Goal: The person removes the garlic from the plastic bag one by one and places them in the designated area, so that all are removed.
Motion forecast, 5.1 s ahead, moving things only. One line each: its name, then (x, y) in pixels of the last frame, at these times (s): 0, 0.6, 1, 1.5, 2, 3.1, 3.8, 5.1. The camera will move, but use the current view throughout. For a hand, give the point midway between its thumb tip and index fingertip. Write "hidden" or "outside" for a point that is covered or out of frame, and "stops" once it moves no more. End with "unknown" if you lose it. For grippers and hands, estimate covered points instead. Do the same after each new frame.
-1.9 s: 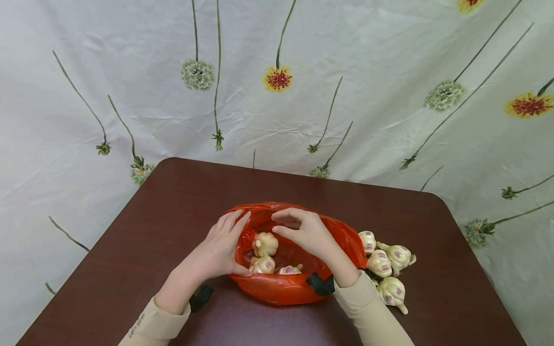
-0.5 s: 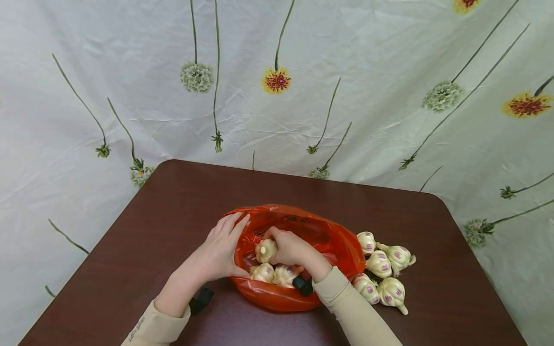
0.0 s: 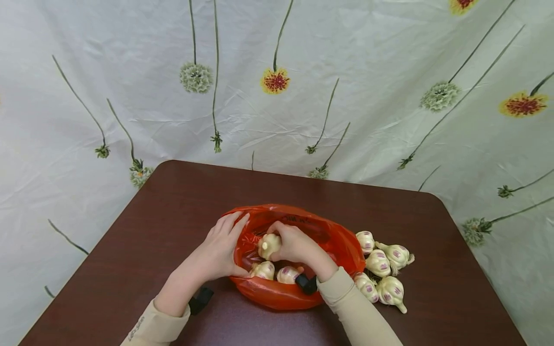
pale white garlic bulb: (270, 246) (280, 233) (301, 229) (366, 238) (406, 261) (404, 281) stops
right hand: (259, 246) (270, 232) (293, 229) (356, 237) (396, 257) (393, 270) (394, 256) (302, 227)

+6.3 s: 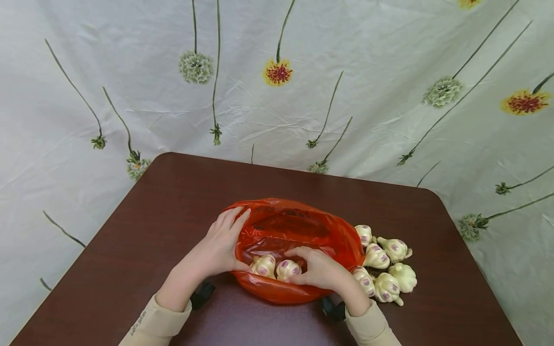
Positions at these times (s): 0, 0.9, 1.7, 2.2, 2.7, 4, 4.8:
purple-spotted garlic bulb: (288, 271) (293, 268) (317, 244) (359, 243) (402, 264) (413, 255) (412, 305)
right hand: (275, 266) (277, 269) (301, 242) (342, 239) (386, 257) (398, 252) (397, 298)

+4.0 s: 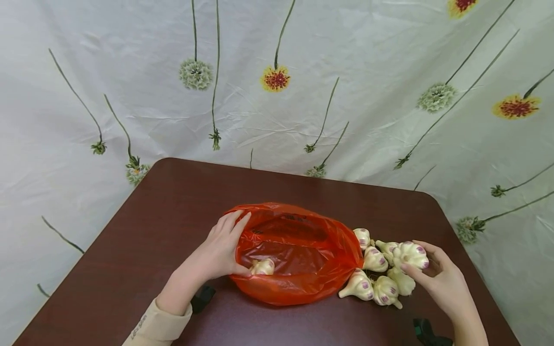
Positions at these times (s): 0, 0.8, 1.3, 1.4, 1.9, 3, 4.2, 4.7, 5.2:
purple-spotted garlic bulb: (410, 257) (411, 307) (402, 311) stops
purple-tinged garlic bulb: (264, 267) (264, 267) (264, 267) (264, 267) (264, 267) (264, 267) (262, 270) (274, 249) (340, 235)
right hand: (396, 254) (396, 301) (391, 301) (394, 298) (378, 263) (282, 227) (248, 270) (261, 248) (326, 233)

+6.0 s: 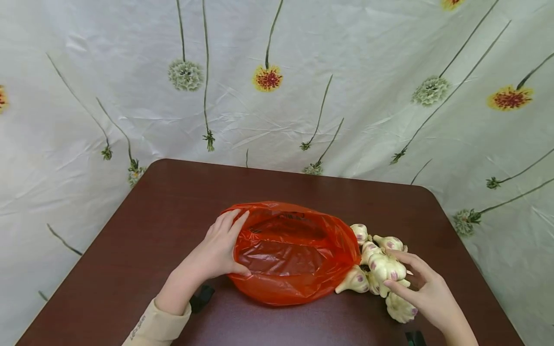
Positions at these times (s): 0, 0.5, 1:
purple-tinged garlic bulb: (388, 270) (379, 299) (372, 305)
right hand: (374, 265) (365, 296) (354, 305)

